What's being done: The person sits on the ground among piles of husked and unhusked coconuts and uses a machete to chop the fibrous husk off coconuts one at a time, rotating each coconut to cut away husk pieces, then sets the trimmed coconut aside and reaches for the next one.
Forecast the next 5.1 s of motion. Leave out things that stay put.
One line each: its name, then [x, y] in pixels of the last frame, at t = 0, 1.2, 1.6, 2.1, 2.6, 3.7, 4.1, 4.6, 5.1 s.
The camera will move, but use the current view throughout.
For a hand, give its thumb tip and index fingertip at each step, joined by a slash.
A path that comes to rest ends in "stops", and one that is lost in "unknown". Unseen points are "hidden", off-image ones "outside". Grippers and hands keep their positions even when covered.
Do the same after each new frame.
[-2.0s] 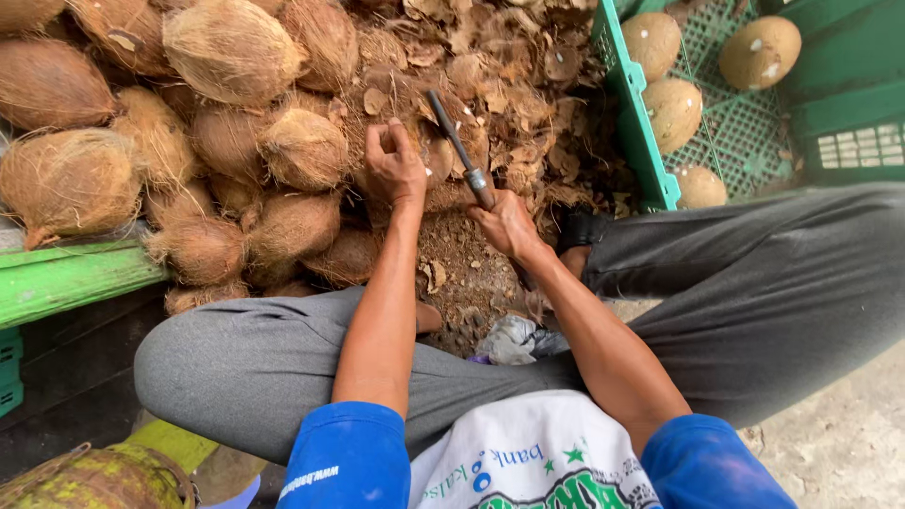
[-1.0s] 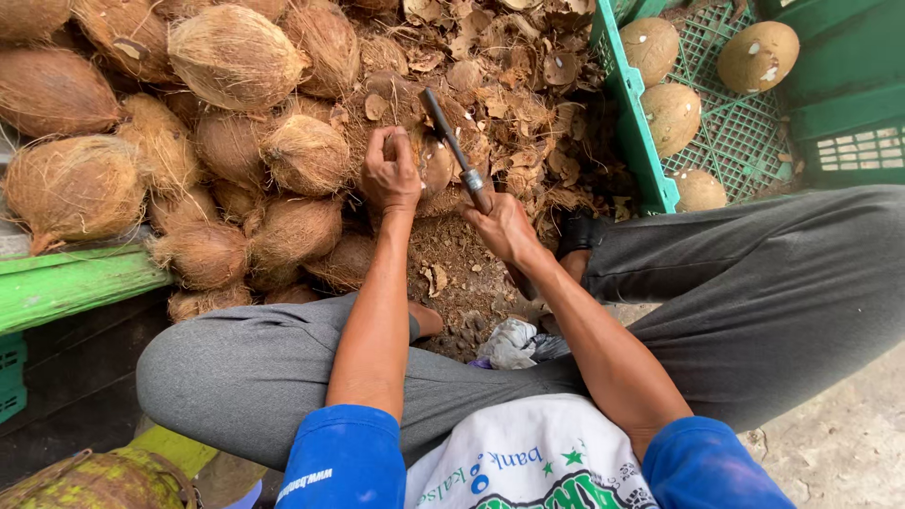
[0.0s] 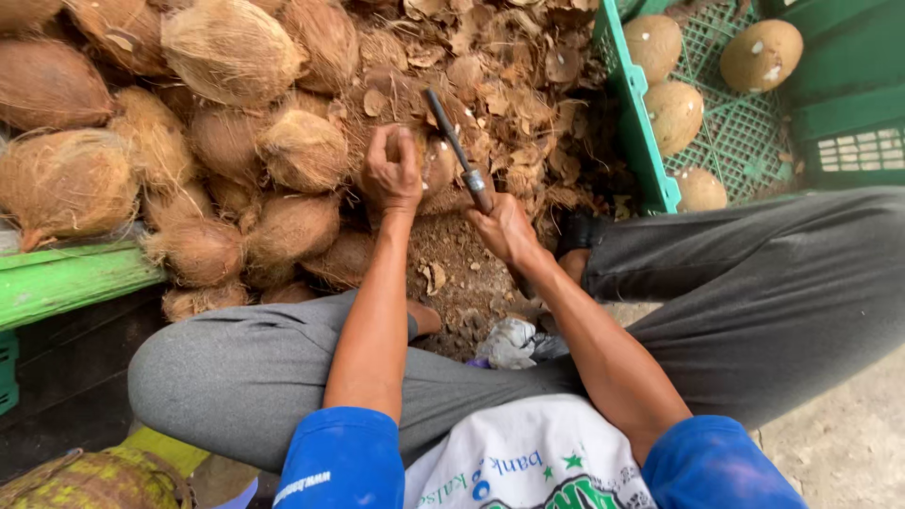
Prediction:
machete with wooden handle: [471, 175] [487, 150] [488, 155] [481, 167] [508, 134] [479, 170] [470, 171] [477, 175] [466, 178]
left hand: [401, 134]/[403, 139] [432, 135]/[404, 114] [413, 132]/[399, 128] [411, 140]/[379, 136] [389, 118]/[382, 118] [383, 109]/[371, 122] [384, 119]/[401, 136] [377, 114]/[393, 138] [377, 124]/[393, 143]
right hand: [466, 210]/[474, 224] [473, 188]/[494, 207] [471, 186]/[488, 204] [479, 205]/[487, 217] [494, 168]/[508, 180] [471, 192]/[464, 200] [468, 203]/[464, 212] [471, 199]/[469, 204] [461, 210]/[470, 223]

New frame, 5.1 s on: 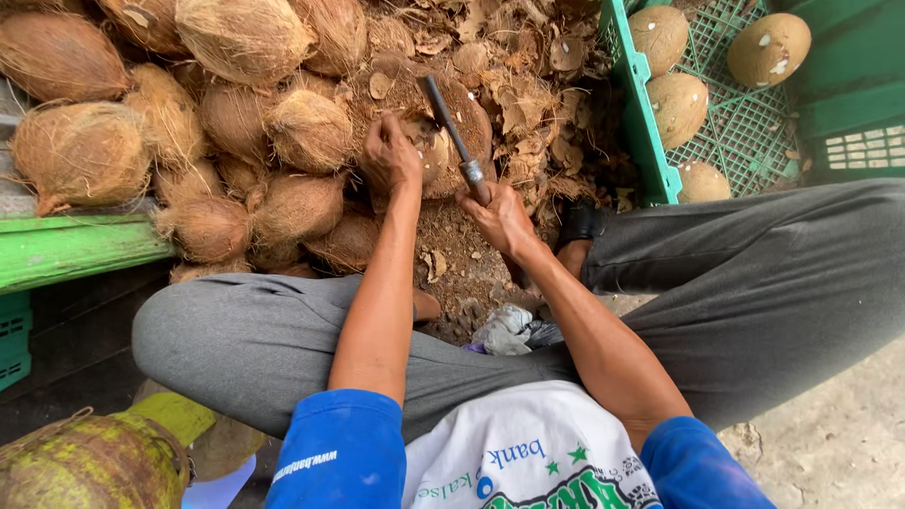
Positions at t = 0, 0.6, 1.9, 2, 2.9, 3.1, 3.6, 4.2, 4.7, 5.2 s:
machete with wooden handle: [470, 165] [481, 148] [472, 155] [477, 160] [479, 149] [480, 161] [464, 165] [484, 142] [481, 150] [462, 167]
left hand: [384, 111]/[400, 130] [377, 123]/[400, 141] [386, 110]/[383, 127] [384, 101]/[378, 119] [390, 114]/[404, 135] [389, 110]/[399, 136] [384, 104]/[391, 135] [386, 118]/[393, 140] [374, 120]/[394, 143] [363, 123]/[379, 151]
right hand: [464, 198]/[473, 211] [468, 179]/[489, 199] [459, 181]/[482, 203] [463, 177]/[483, 201] [470, 186]/[484, 203] [463, 180]/[484, 201] [456, 196]/[475, 216] [468, 176]/[486, 197] [461, 181]/[467, 201] [453, 208]/[463, 219]

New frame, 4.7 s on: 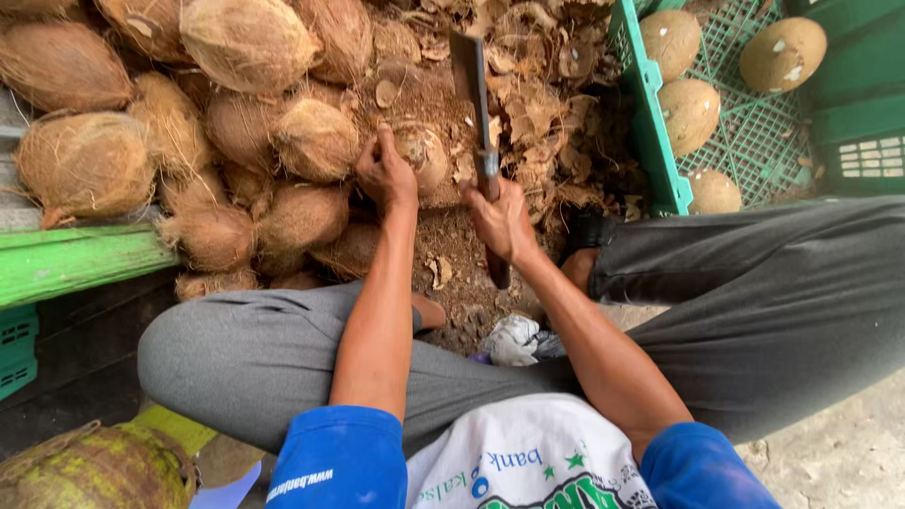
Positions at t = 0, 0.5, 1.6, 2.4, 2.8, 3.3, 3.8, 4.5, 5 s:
machete with wooden handle: [486, 156] [468, 172] [468, 178] [484, 171] [476, 178] [500, 150] [481, 165] [507, 133] [474, 162]
left hand: [378, 125]/[398, 147] [367, 127]/[383, 155] [411, 132]/[397, 132] [407, 133]/[395, 127] [403, 135]/[392, 128] [415, 144]/[388, 126] [387, 108]/[401, 136] [398, 105]/[413, 127] [400, 107]/[409, 116]
right hand: [467, 186]/[472, 206] [458, 213]/[468, 225] [469, 211]/[464, 213] [474, 204]/[486, 217] [469, 217]/[475, 225] [499, 184]/[503, 191] [471, 194]/[490, 213] [483, 168]/[495, 192] [466, 195]/[470, 211]

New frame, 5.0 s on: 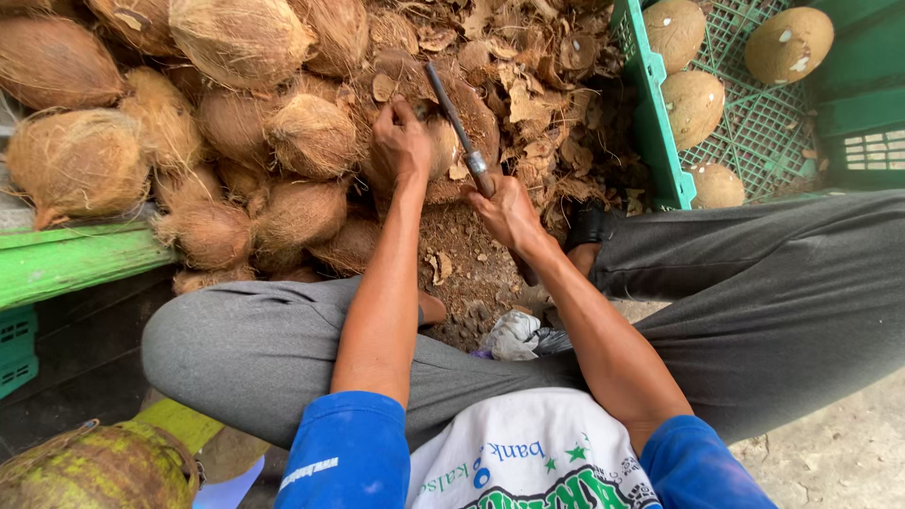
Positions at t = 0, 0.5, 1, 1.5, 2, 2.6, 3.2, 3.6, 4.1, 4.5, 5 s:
machete with wooden handle: [474, 157] [483, 150] [487, 156] [486, 147] [485, 163] [489, 147] [489, 150] [470, 166] [473, 169] [468, 180] [468, 161]
partly shelled tan coconut: [427, 143] [430, 139] [428, 140] [421, 142] [420, 149] [409, 151] [419, 146] [419, 147] [419, 145] [413, 149] [412, 142]
left hand: [398, 101]/[407, 109] [405, 104]/[420, 105] [399, 106]/[412, 120] [391, 114]/[408, 134] [382, 123]/[399, 131] [407, 118]/[384, 123] [397, 104]/[401, 128] [397, 108]/[399, 123] [403, 110]/[404, 121] [408, 111]/[398, 121] [423, 122]/[395, 110]
right hand: [466, 191]/[469, 206] [474, 187]/[475, 189] [471, 173]/[485, 199] [470, 178]/[480, 199] [472, 190]/[479, 206] [476, 180]/[486, 193] [475, 181]/[479, 195] [464, 203]/[473, 212] [462, 195]/[487, 213] [456, 211]/[458, 222] [461, 195]/[480, 211]

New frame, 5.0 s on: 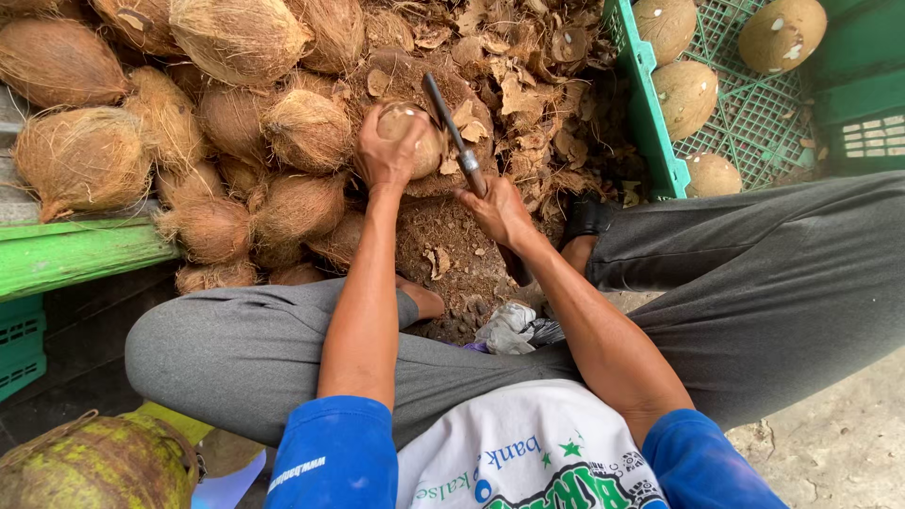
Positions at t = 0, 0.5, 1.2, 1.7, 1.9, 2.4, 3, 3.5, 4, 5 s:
machete with wooden handle: [465, 157] [477, 157] [480, 162] [501, 137] [496, 144] [481, 169] [486, 138] [516, 137] [466, 165] [471, 166]
left hand: [420, 120]/[394, 109] [408, 95]/[395, 121] [413, 101]/[394, 109] [423, 112]/[393, 102] [417, 114]/[402, 107] [413, 114]/[396, 108] [400, 115]/[386, 131] [394, 108]/[384, 122] [397, 99]/[395, 121] [408, 98]/[400, 124]
right hand: [459, 191]/[478, 207] [464, 189]/[483, 206] [481, 199]/[499, 205] [482, 177]/[492, 185] [476, 170]/[501, 192] [469, 206]/[483, 206] [472, 172]/[478, 187] [515, 172]/[518, 167] [461, 197]/[474, 210] [478, 192]/[484, 207]

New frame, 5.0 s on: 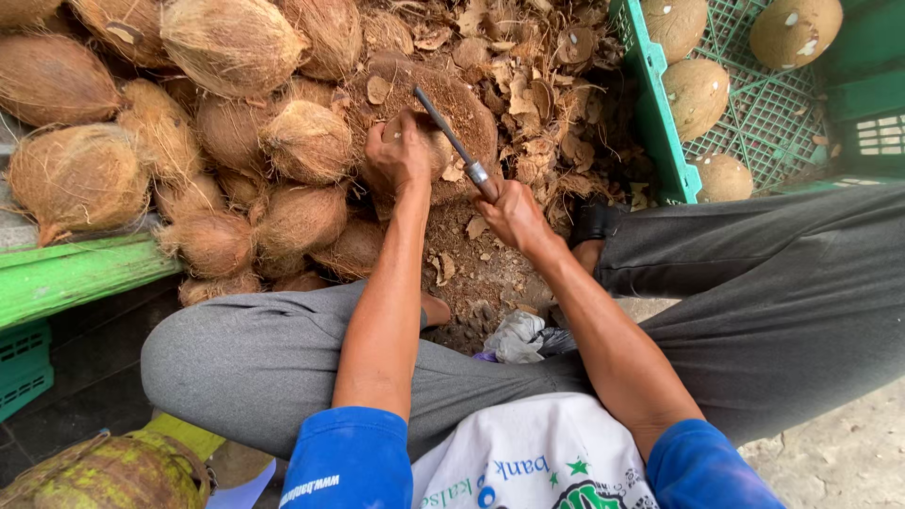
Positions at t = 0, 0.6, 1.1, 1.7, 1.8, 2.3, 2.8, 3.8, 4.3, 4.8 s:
machete with wooden handle: [474, 168] [492, 159] [504, 145] [483, 141] [478, 150] [474, 155] [480, 150] [483, 144] [478, 159] [479, 156]
left hand: [407, 100]/[400, 126] [407, 108]/[393, 115] [424, 116]/[392, 122] [401, 99]/[407, 120] [403, 104]/[408, 118] [405, 112]/[410, 121] [408, 119]/[414, 125] [420, 114]/[405, 125] [411, 106]/[411, 124] [415, 106]/[407, 114]
right hand: [481, 195]/[487, 209] [485, 195]/[511, 204] [492, 185]/[504, 189] [476, 168]/[490, 185] [467, 179]/[489, 199] [464, 185]/[477, 195] [476, 197]/[491, 208] [471, 178]/[498, 197] [472, 191]/[478, 204] [474, 189]/[481, 203]

